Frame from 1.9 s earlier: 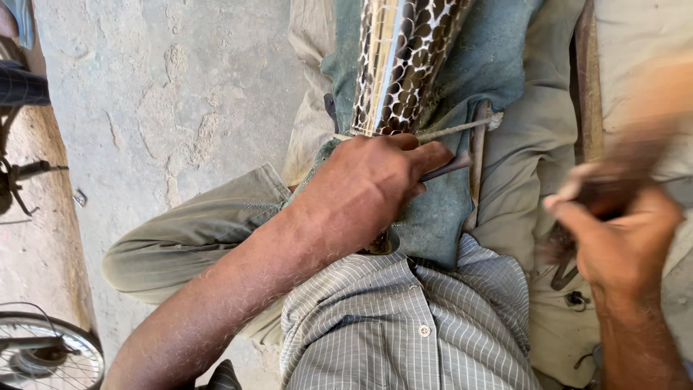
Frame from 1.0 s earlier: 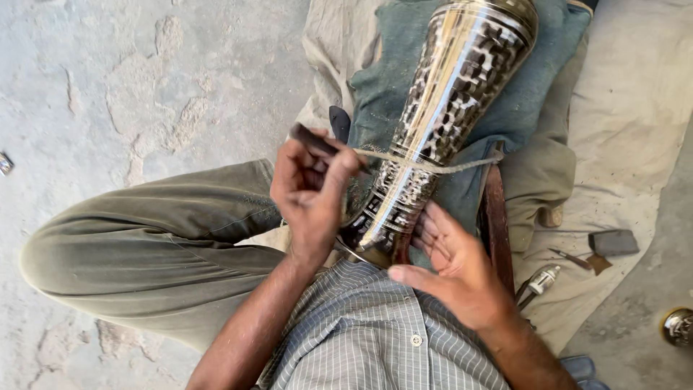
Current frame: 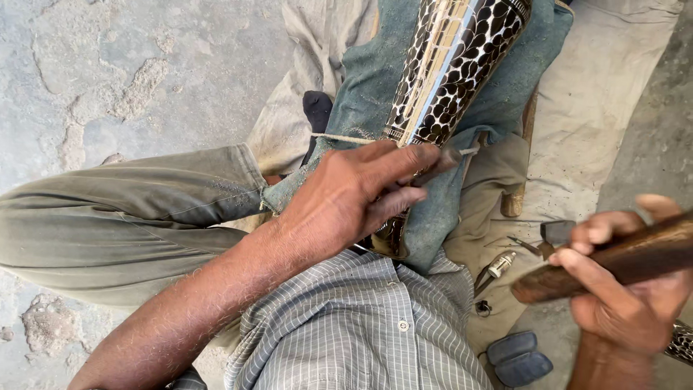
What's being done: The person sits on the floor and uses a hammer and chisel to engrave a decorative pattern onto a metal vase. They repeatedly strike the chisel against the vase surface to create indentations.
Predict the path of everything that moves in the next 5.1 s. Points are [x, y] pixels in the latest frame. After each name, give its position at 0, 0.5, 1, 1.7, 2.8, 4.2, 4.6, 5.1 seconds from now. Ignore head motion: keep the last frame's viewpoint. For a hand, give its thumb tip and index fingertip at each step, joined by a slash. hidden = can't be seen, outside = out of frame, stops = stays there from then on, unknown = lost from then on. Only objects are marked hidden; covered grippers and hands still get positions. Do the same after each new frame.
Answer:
small steel chisel: [424, 173] [426, 175] [426, 176] [430, 176] [430, 181] [409, 162] stops
flat wooden mallet stick: [617, 258] [554, 173] [594, 167] [630, 175] [575, 198] [551, 134] [524, 162] [552, 154]
left hand: [423, 199]/[438, 153] [426, 198]/[447, 153] [424, 202]/[445, 156] [421, 206]/[446, 159] [420, 206]/[448, 163] [406, 191]/[420, 147] [404, 195]/[421, 149] [403, 196]/[422, 155]
right hand: [566, 255]/[603, 226] [580, 215]/[598, 186] [578, 208]/[595, 185] [563, 227]/[576, 213] [570, 235]/[583, 228] [575, 201]/[577, 164] [570, 205]/[577, 161] [571, 205]/[579, 177]

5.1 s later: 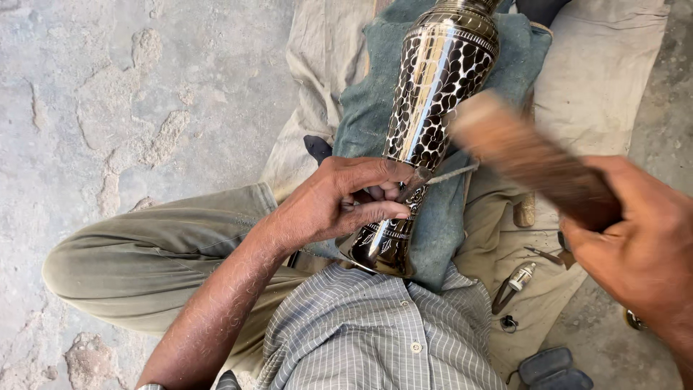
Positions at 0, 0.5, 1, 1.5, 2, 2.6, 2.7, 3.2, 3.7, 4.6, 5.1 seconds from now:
small steel chisel: [409, 188] [413, 189] [413, 189] [432, 200] [438, 202] [444, 204] [445, 204] [445, 207] [442, 209] [425, 200] [426, 202]
flat wooden mallet stick: [541, 168] [590, 155] [640, 204] [564, 206] [570, 193] [516, 223] [566, 199] [567, 206] [517, 222] [579, 250] [545, 171]
left hand: [405, 219]/[418, 179] [405, 221]/[423, 178] [405, 220]/[422, 178] [439, 221]/[437, 195] [442, 224]/[451, 189] [443, 225]/[451, 190] [442, 226]/[450, 190] [442, 226]/[458, 191] [436, 229]/[452, 194] [429, 218]/[436, 186] [430, 220]/[439, 184]
right hand: [570, 214]/[573, 187] [568, 212]/[576, 189] [577, 210]/[590, 196] [473, 228]/[495, 211] [528, 248]/[540, 230] [537, 255]/[542, 232] [535, 254]/[541, 233] [525, 256]/[535, 241] [528, 256]/[536, 235] [538, 245]/[548, 247] [550, 233]/[555, 209]

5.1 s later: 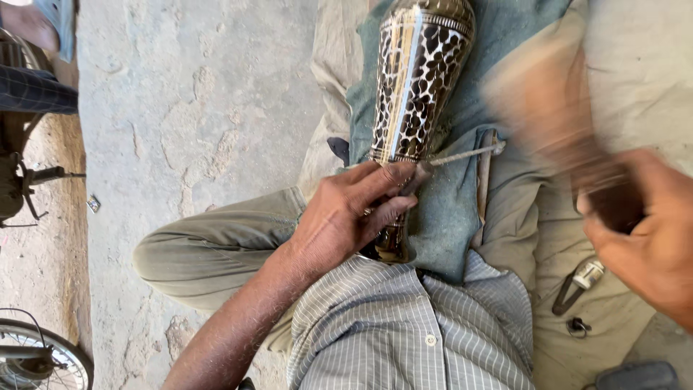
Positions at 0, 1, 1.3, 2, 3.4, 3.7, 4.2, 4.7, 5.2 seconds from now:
small steel chisel: [405, 186] [412, 186] [412, 183] [417, 182] [434, 194] [418, 188] [409, 186] [395, 188] [348, 164]
flat wooden mallet stick: [574, 141] [539, 189] [549, 174] [664, 194] [620, 214] [537, 190] [636, 199] [658, 202] [596, 170]
left hand: [412, 205]/[417, 167] [413, 209]/[425, 167] [412, 209]/[424, 170] [412, 205]/[426, 170] [427, 216]/[453, 179] [418, 210]/[431, 174] [404, 212]/[424, 172] [393, 211]/[414, 181] [360, 191]/[361, 168]
right hand: [587, 214]/[590, 184] [577, 217]/[577, 197] [581, 223]/[589, 191] [598, 214]/[607, 205] [562, 226]/[580, 206] [567, 214]/[573, 192] [579, 214]/[589, 183] [599, 215]/[610, 198] [580, 242]/[594, 217]

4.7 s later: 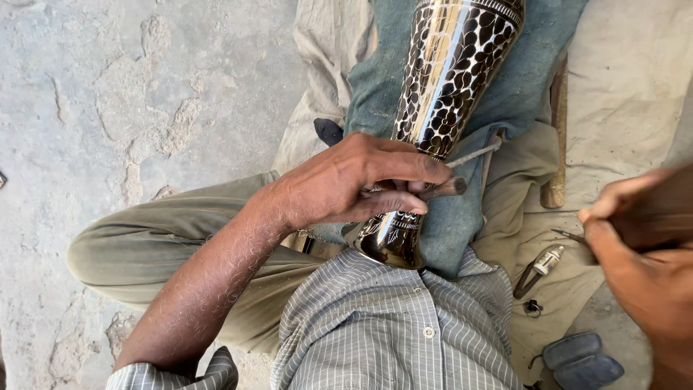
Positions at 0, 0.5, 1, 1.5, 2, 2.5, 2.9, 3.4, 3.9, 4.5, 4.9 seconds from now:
engraved black and gold metal vase: [441, 100] [441, 100] [441, 100] [442, 104] [456, 108] stops
small steel chisel: [431, 191] [380, 161] [333, 125] [347, 166] [406, 207] [450, 203] [452, 197] [454, 197] [456, 201] [459, 204] [452, 202]
flat wooden mallet stick: [660, 214] [589, 176] [503, 247] [505, 240] [501, 254] [629, 232] [511, 186] [572, 196] [622, 211] [535, 221] [628, 219]
left hand: [427, 216]/[453, 185] [392, 192]/[395, 166] [347, 161]/[333, 105] [362, 172]/[353, 162] [422, 224]/[424, 198] [447, 222]/[460, 183] [447, 221]/[461, 180] [450, 220]/[466, 181] [450, 225]/[470, 184] [451, 225]/[479, 192] [448, 223]/[470, 188]
right hand: [597, 220]/[612, 206] [564, 240]/[579, 218] [488, 268]/[513, 237] [418, 262]/[425, 247] [483, 263]/[511, 228] [546, 260]/[558, 241] [545, 227]/[557, 191] [560, 241]/[569, 211] [551, 249]/[570, 224] [551, 255]/[568, 230] [553, 249]/[570, 228]

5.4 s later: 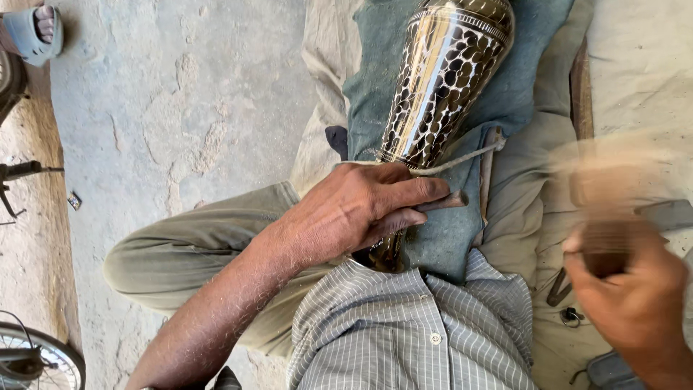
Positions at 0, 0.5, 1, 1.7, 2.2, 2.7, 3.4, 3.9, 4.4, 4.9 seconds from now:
small steel chisel: [431, 203] [398, 187] [411, 189] [414, 191] [413, 193] [414, 194] [415, 196] [427, 204] [440, 204] [441, 200]
flat wooden mallet stick: [609, 206] [575, 179] [617, 135] [657, 169] [651, 173] [644, 186] [650, 194] [559, 204] [627, 251] [624, 258]
left hand: [426, 222]/[448, 187] [404, 211]/[403, 182] [407, 216]/[418, 175] [408, 217]/[423, 180] [406, 218]/[424, 182] [405, 219]/[425, 182] [409, 221]/[431, 184] [421, 225]/[447, 188] [434, 226]/[459, 191] [431, 224]/[464, 188]
right hand: [565, 257]/[577, 231] [585, 226]/[598, 195] [579, 210]/[587, 170] [584, 213]/[596, 187] [582, 232]/[591, 199] [579, 233]/[583, 202] [575, 231]/[586, 207] [579, 244]/[587, 219] [571, 239]/[605, 231] [585, 241]/[604, 235]

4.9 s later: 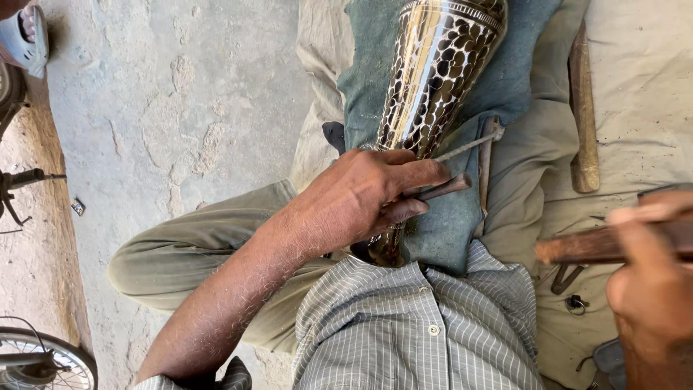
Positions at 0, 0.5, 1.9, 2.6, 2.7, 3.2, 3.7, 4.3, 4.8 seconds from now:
engraved black and gold metal vase: [429, 97] [429, 97] [437, 85] [446, 81] [438, 80] stops
small steel chisel: [435, 191] [346, 188] [339, 142] [341, 147] [344, 153] [371, 144] [476, 123] [484, 130] [480, 123]
flat wooden mallet stick: [623, 243] [508, 227] [506, 208] [506, 208] [506, 208] [539, 215] [617, 181] [678, 178] [607, 184]
left hand: [427, 215]/[458, 177] [369, 203]/[349, 176] [351, 141]/[340, 136] [355, 148]/[343, 139] [358, 154]/[344, 142] [384, 167]/[378, 141] [463, 148]/[489, 103] [464, 145]/[502, 106] [468, 146]/[497, 99]
right hand: [583, 227]/[603, 220] [485, 261]/[501, 231] [408, 255]/[416, 250] [441, 258]/[443, 249] [468, 241]/[472, 220] [534, 246]/[537, 200] [532, 248]/[566, 216] [563, 252]/[595, 226] [600, 243]/[632, 180]

